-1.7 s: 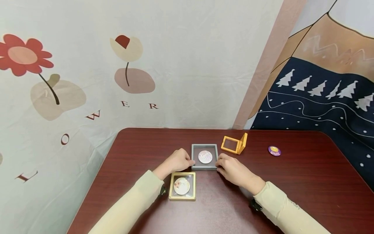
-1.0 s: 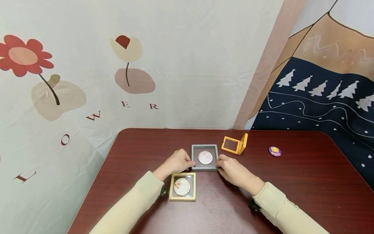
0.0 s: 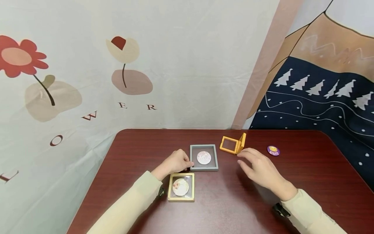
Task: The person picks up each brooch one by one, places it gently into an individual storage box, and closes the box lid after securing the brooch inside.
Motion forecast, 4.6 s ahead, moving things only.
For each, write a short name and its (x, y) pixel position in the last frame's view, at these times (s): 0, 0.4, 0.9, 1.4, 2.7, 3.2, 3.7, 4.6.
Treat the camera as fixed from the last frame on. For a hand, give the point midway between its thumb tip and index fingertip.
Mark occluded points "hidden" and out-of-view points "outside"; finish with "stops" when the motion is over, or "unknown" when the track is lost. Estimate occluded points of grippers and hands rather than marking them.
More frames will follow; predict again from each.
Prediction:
small orange hinged display box: (233, 144) (233, 144) (233, 144) (233, 144) (234, 144) (239, 146) (243, 147) (243, 150)
round purple and yellow brooch: (273, 150) (273, 150) (273, 150) (273, 150) (273, 149) (273, 149) (274, 149) (282, 145)
left hand: (186, 168) (186, 167) (186, 165) (196, 150) (218, 144) (221, 147) (226, 152) (223, 150)
right hand: (234, 160) (252, 155) (266, 152) (271, 149) (267, 148) (268, 149) (269, 150) (275, 145)

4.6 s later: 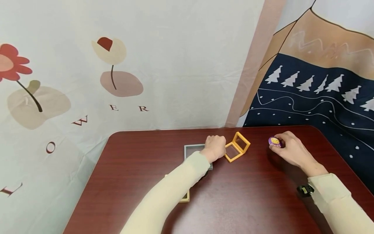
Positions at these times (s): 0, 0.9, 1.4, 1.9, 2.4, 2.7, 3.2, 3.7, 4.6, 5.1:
small orange hinged display box: (237, 148) (240, 153) (241, 155) (243, 156) stops
round purple and yellow brooch: (275, 142) (272, 140) (266, 143) (256, 150) (246, 156) (244, 158) stops
left hand: (218, 150) (223, 158) (225, 162) (226, 166) (229, 167) stops
right hand: (268, 142) (266, 141) (260, 144) (250, 150) (240, 156) (237, 159) (236, 160) (237, 159) (245, 143) (246, 149)

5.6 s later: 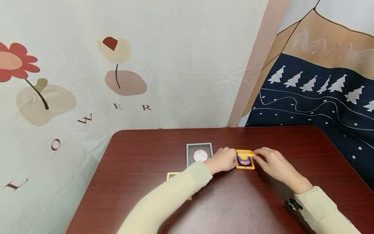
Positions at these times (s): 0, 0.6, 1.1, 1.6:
right hand: (249, 156) (248, 162) (247, 165) unknown

